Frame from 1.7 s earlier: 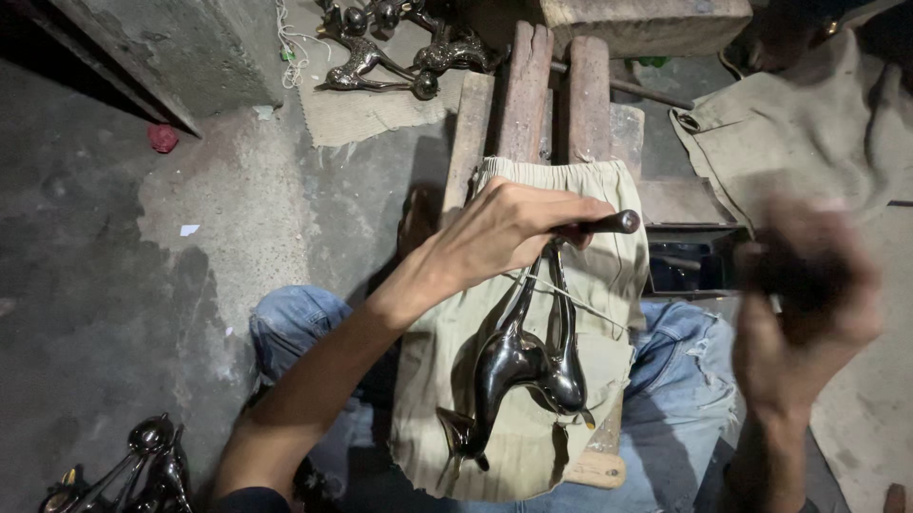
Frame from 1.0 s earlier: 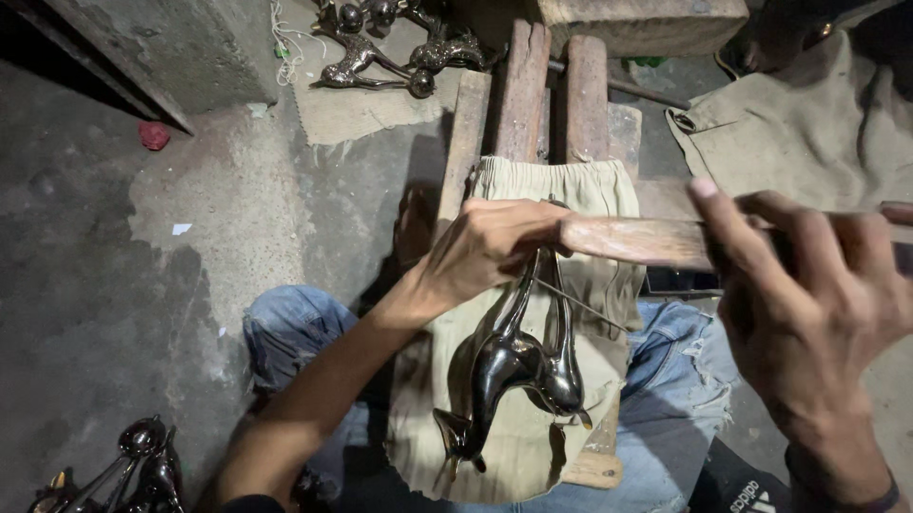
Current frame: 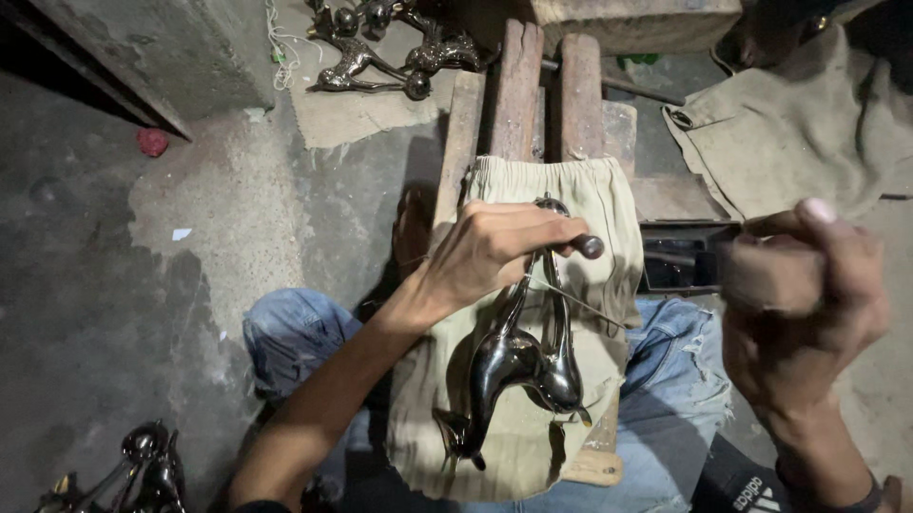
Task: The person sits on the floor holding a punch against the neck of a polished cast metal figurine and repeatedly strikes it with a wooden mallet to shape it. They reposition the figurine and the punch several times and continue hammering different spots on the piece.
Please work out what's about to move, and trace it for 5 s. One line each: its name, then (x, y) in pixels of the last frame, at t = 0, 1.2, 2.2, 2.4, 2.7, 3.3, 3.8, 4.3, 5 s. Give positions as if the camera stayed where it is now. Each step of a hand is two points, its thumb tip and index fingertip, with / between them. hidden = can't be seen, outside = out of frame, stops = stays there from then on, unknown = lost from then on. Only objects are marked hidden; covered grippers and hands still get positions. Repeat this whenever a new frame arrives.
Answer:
metal punch with red tip: (576, 244) (510, 212) (519, 210) (516, 204) (525, 197) (523, 201) (523, 194) (340, 308) (430, 342)
wooden mallet stick: (785, 278) (654, 152) (655, 151) (634, 151) (641, 129) (677, 116) (653, 157) (708, 309) (689, 302)
left hand: (548, 242)/(581, 228) (536, 217)/(542, 214) (526, 235)/(538, 209) (534, 230)/(542, 212) (524, 211)/(538, 205) (528, 214)/(538, 206) (514, 203)/(526, 196) (374, 323)/(371, 308) (473, 352)/(437, 347)
right hand: (735, 265)/(758, 198) (694, 151)/(647, 95) (662, 150)/(622, 73) (659, 152)/(633, 73) (684, 143)/(653, 62) (690, 154)/(690, 40) (682, 163)/(619, 99) (662, 334)/(690, 317) (649, 325)/(678, 309)

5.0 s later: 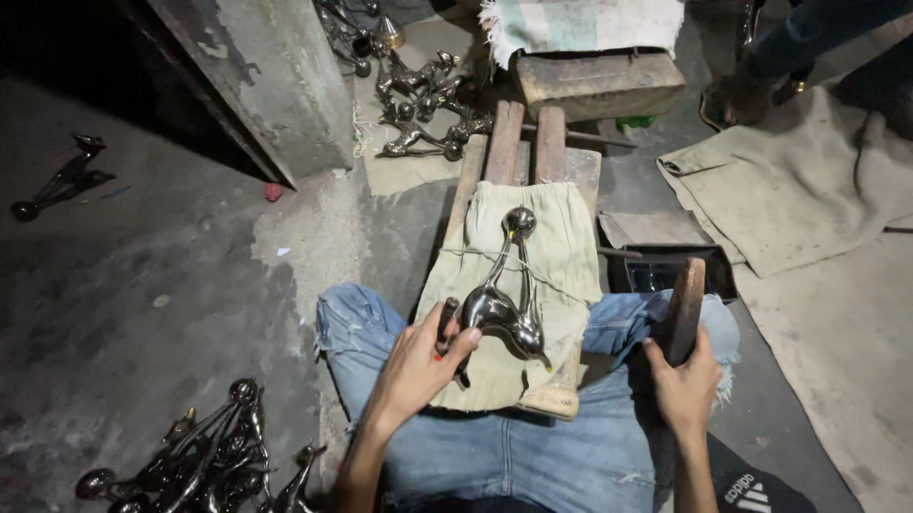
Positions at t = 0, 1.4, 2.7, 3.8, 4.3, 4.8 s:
polished dark metal deer figurine: (502, 313) (527, 312) stops
metal punch with red tip: (445, 323) (477, 276) (549, 235) (528, 224) (543, 227) (556, 206)
wooden mallet stick: (683, 316) (680, 334) (691, 232) (621, 144) (610, 214) (750, 357)
left hand: (477, 332)/(451, 330) (504, 275)/(507, 254) (533, 242)/(547, 228) (526, 233)/(524, 221) (532, 242)/(535, 232) (552, 230)/(562, 194)
right hand: (648, 337)/(676, 324) (648, 349)/(678, 337) (710, 274)/(708, 221) (641, 178)/(634, 109) (652, 260)/(621, 185) (693, 353)/(710, 363)

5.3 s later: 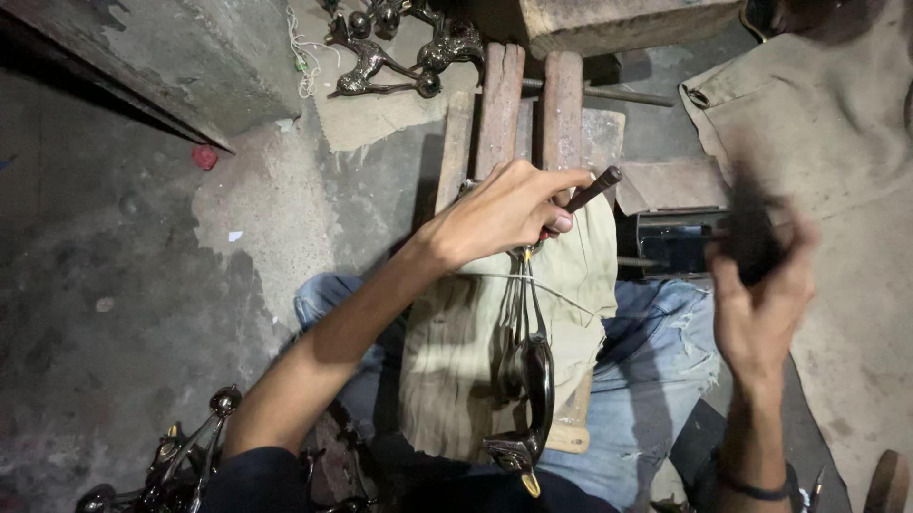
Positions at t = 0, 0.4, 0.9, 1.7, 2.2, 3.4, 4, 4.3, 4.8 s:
metal punch with red tip: (585, 197) (590, 211) (585, 205) (592, 210) (574, 190) (576, 207) (561, 193) (569, 201) (568, 198)
wooden mallet stick: (750, 221) (683, 223) (694, 260) (699, 231) (658, 162) (674, 192) (708, 192) (760, 172) (656, 150)
left hand: (566, 224)/(590, 186) (559, 227)/(597, 196) (572, 225)/(600, 186) (569, 225)/(603, 189) (550, 208)/(568, 173) (549, 220)/(572, 192) (547, 209)/(563, 192) (542, 209)/(567, 196) (541, 206)/(560, 187)
right hand: (716, 255)/(781, 200) (692, 275)/(729, 203) (665, 302)/(714, 247) (664, 255)/(709, 199) (686, 199)/(696, 135) (690, 238)/(715, 139) (665, 239)/(708, 188) (700, 206)/(758, 150) (682, 204)/(678, 127)

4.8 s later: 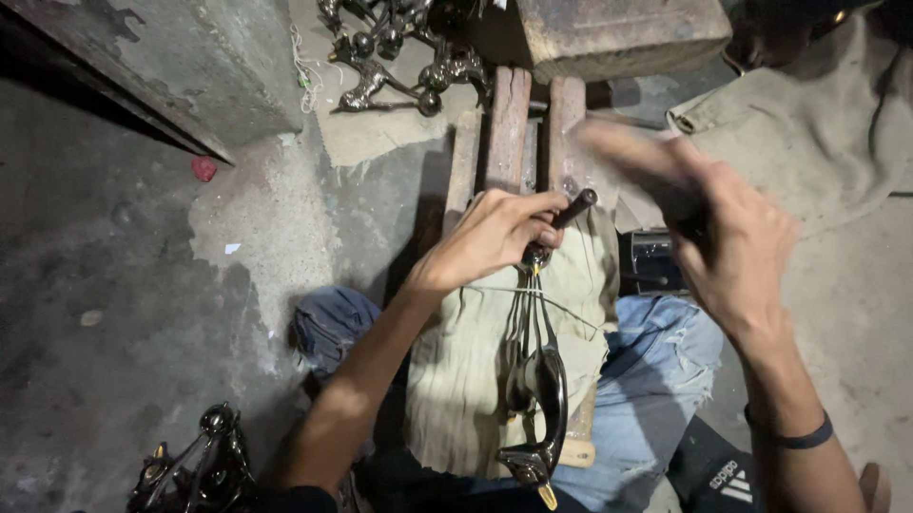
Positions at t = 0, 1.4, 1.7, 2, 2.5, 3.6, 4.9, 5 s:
metal punch with red tip: (568, 215) (503, 202) (534, 196) (533, 193) (537, 199) (553, 193) (515, 198) (520, 197)
wooden mallet stick: (653, 171) (665, 213) (729, 321) (750, 241) (616, 144) (647, 136) (585, 88) (579, 124)
left hand: (542, 223)/(560, 205) (519, 220)/(511, 208) (546, 218)/(529, 190) (546, 215)/(529, 184) (548, 214)/(534, 182) (552, 214)/(558, 194) (530, 211)/(518, 206) (530, 212)/(525, 202)
right hand: (678, 223)/(675, 150) (666, 257)/(677, 186) (679, 305)/(701, 305) (697, 246)/(717, 237) (632, 155)/(604, 104) (630, 170)/(641, 104) (600, 132)/(595, 68) (604, 148)/(577, 87)

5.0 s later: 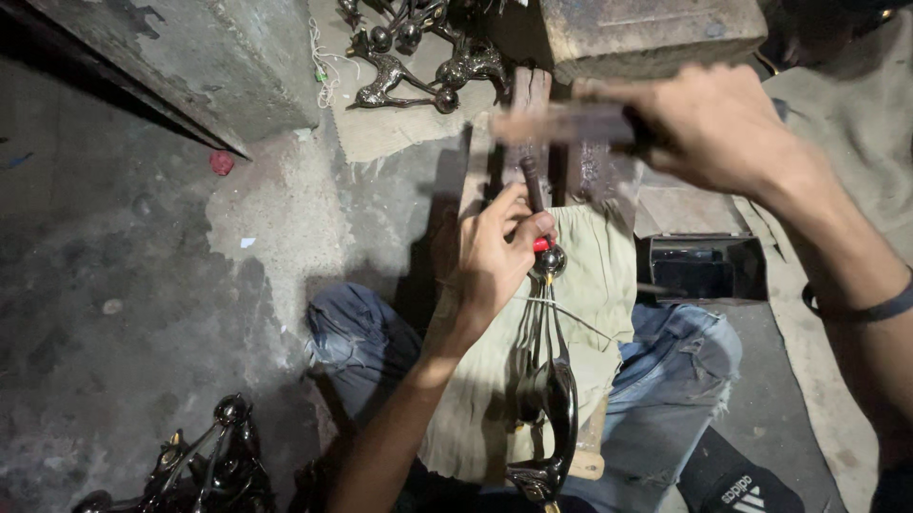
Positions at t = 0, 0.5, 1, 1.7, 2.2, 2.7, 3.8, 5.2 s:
metal punch with red tip: (535, 200) (559, 193) (563, 193) (533, 205) (516, 201) (523, 197) (545, 193) (475, 225)
wooden mallet stick: (599, 125) (658, 132) (665, 105) (607, 144) (585, 118) (541, 47) (602, 142) (556, 163)
left hand: (545, 216)/(540, 205) (571, 204)/(567, 177) (572, 206)/(575, 180) (541, 224)/(540, 219) (534, 211)/(529, 210) (541, 211)/(531, 211) (562, 205)/(559, 198) (494, 224)/(488, 223)
right hand: (624, 151)/(599, 87) (666, 177)/(655, 108) (661, 173)/(657, 109) (633, 166)/(596, 98) (601, 156)/(575, 66) (542, 111)/(524, 13) (625, 158)/(594, 105) (605, 191)/(555, 123)

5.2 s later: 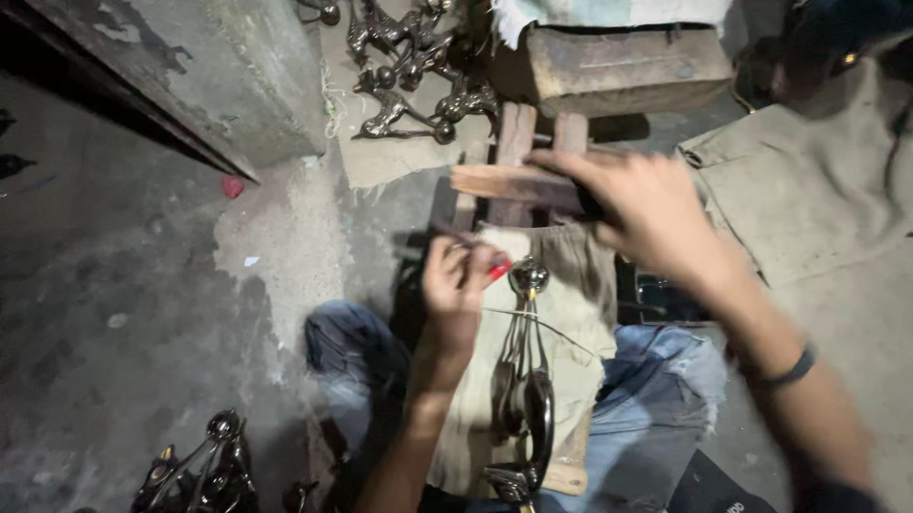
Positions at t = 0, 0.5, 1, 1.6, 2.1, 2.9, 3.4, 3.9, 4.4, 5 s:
polished dark metal deer figurine: (534, 399) (514, 398) (554, 367) (550, 373) (510, 452) stops
metal punch with red tip: (468, 247) (413, 318) (455, 360) (465, 387) (445, 451) (439, 448) (441, 461) (397, 356) (542, 322) (549, 331)
wooden mallet stick: (542, 190) (537, 406) (614, 383) (622, 428) (597, 498) (551, 290) (584, 381) (705, 404) (701, 369) (728, 372)
thin holding string: (532, 316) (532, 316) (532, 316) (532, 316) (532, 316) (498, 304) (495, 358) (553, 362) stops
left hand: (486, 246)/(480, 245) (427, 323)/(425, 318) (469, 370)/(466, 361) (475, 404)/(478, 381) (446, 474)/(448, 446) (450, 473)/(443, 455) (448, 491)/(448, 466) (409, 374)/(415, 356) (521, 314)/(551, 307) (519, 327)/(551, 320)
right hand: (589, 216)/(540, 153) (524, 450)/(521, 381) (592, 427)/(603, 370) (584, 444)/(590, 410) outside/(551, 497) (551, 331)/(566, 292) (573, 419)/(582, 379) (636, 393)/(660, 377) (641, 382)/(662, 371) (692, 357)/(709, 332)

